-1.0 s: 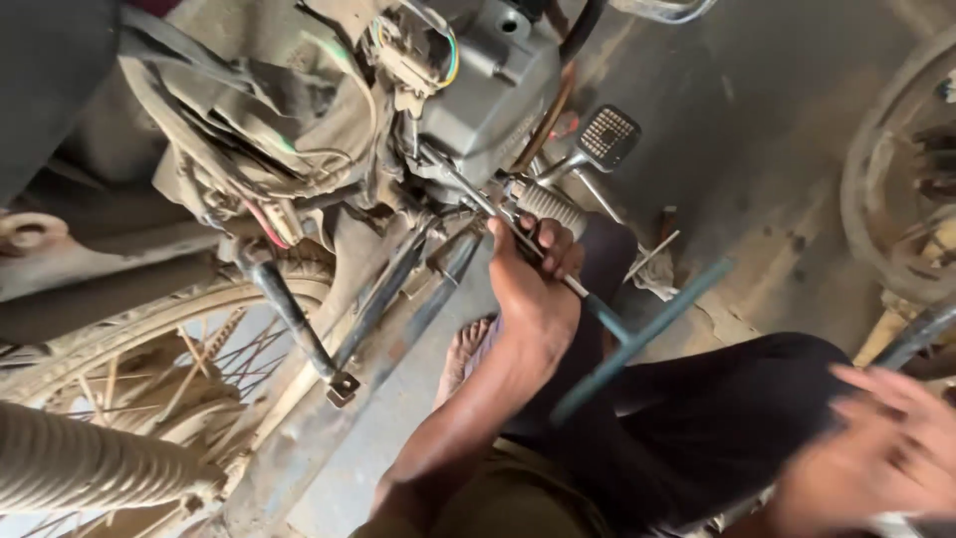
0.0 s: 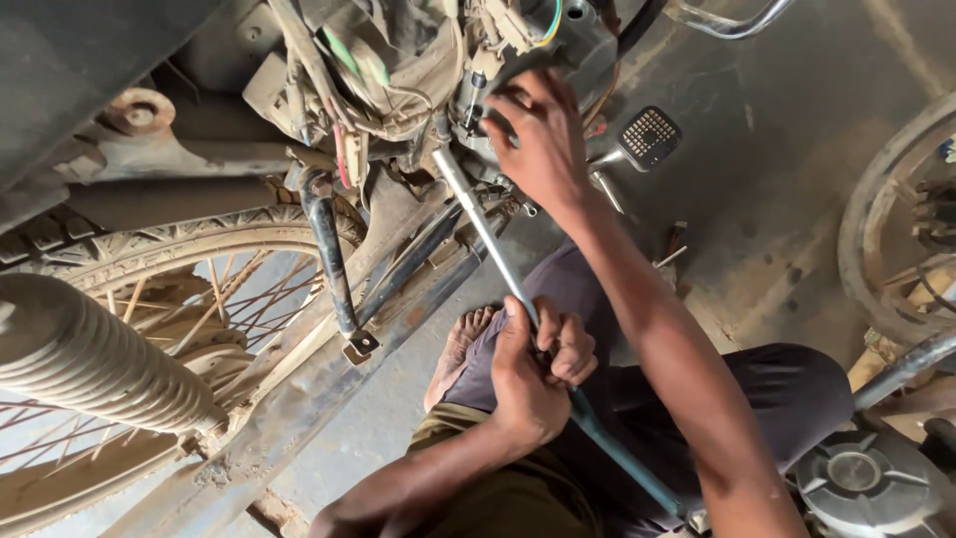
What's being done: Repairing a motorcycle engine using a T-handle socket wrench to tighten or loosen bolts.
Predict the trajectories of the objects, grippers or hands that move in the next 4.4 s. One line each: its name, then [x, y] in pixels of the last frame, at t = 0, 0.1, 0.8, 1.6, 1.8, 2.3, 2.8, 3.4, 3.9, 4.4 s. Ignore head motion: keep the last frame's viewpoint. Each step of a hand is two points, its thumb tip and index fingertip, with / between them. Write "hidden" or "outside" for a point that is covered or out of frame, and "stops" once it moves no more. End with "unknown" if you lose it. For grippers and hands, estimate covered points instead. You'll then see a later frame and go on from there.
T-handle socket wrench with teal grip: [529, 311] [519, 302] [531, 283] [532, 279] [522, 277] [561, 256] [599, 258] [765, 272] [766, 291] [658, 264]
left hand: [504, 299]/[542, 343] [492, 291]/[532, 335] [509, 273]/[545, 316] [513, 268]/[548, 309] [503, 265]/[537, 304] [544, 252]/[579, 286] [566, 239]/[603, 247] [508, 282]/[514, 274] [560, 259]/[560, 264] [507, 193]/[486, 146]
right hand: [483, 125]/[492, 99] [479, 124]/[484, 103] [488, 124]/[493, 111] [474, 126]/[483, 115] [474, 130]/[480, 110] [644, 190]/[641, 172] [694, 335]/[678, 311] [847, 392]/[812, 381] [844, 397]/[818, 382] [752, 328]/[734, 307]

